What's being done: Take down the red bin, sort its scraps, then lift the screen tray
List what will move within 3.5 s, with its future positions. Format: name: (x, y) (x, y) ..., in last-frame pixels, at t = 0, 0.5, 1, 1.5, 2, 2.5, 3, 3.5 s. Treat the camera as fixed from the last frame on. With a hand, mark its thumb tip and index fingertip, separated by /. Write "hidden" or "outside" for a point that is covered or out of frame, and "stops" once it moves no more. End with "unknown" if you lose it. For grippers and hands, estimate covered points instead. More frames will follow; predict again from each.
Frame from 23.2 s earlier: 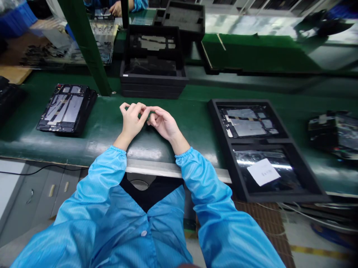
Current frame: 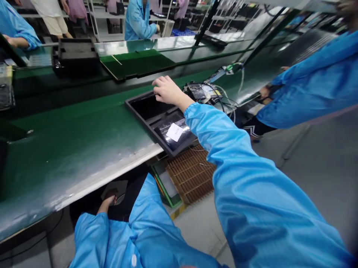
black foam screen tray: (163, 121) (163, 121) (163, 121) (165, 123) (158, 171) (74, 243) (28, 239) outside
tablet chassis with gray battery: (150, 103) (147, 105) (154, 118) (154, 109) (146, 131) (75, 174) (28, 170) outside
right hand: (156, 95)/(156, 94) (161, 108)/(158, 107) (166, 122)/(168, 125) (190, 124)/(193, 123) (179, 156)/(176, 146) (148, 169)/(144, 157) (126, 166)/(120, 156) (129, 152)/(114, 157)

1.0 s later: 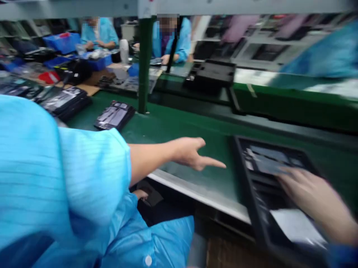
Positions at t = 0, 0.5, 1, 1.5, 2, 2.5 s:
black foam screen tray: (282, 195) (274, 176) (276, 216) (177, 193) (151, 171) (146, 163)
tablet chassis with gray battery: (268, 162) (281, 154) (263, 171) (177, 156) (148, 132) (130, 119)
left hand: (188, 156)/(182, 148) (194, 152)/(202, 151) (183, 186)/(185, 186) (140, 199)/(142, 192) (126, 193)/(137, 199) (142, 194)/(148, 200)
right hand: (269, 175)/(266, 180) (316, 208)/(325, 212) (264, 229)/(264, 214) (209, 201)/(208, 186) (191, 179)/(187, 166) (209, 171)/(187, 163)

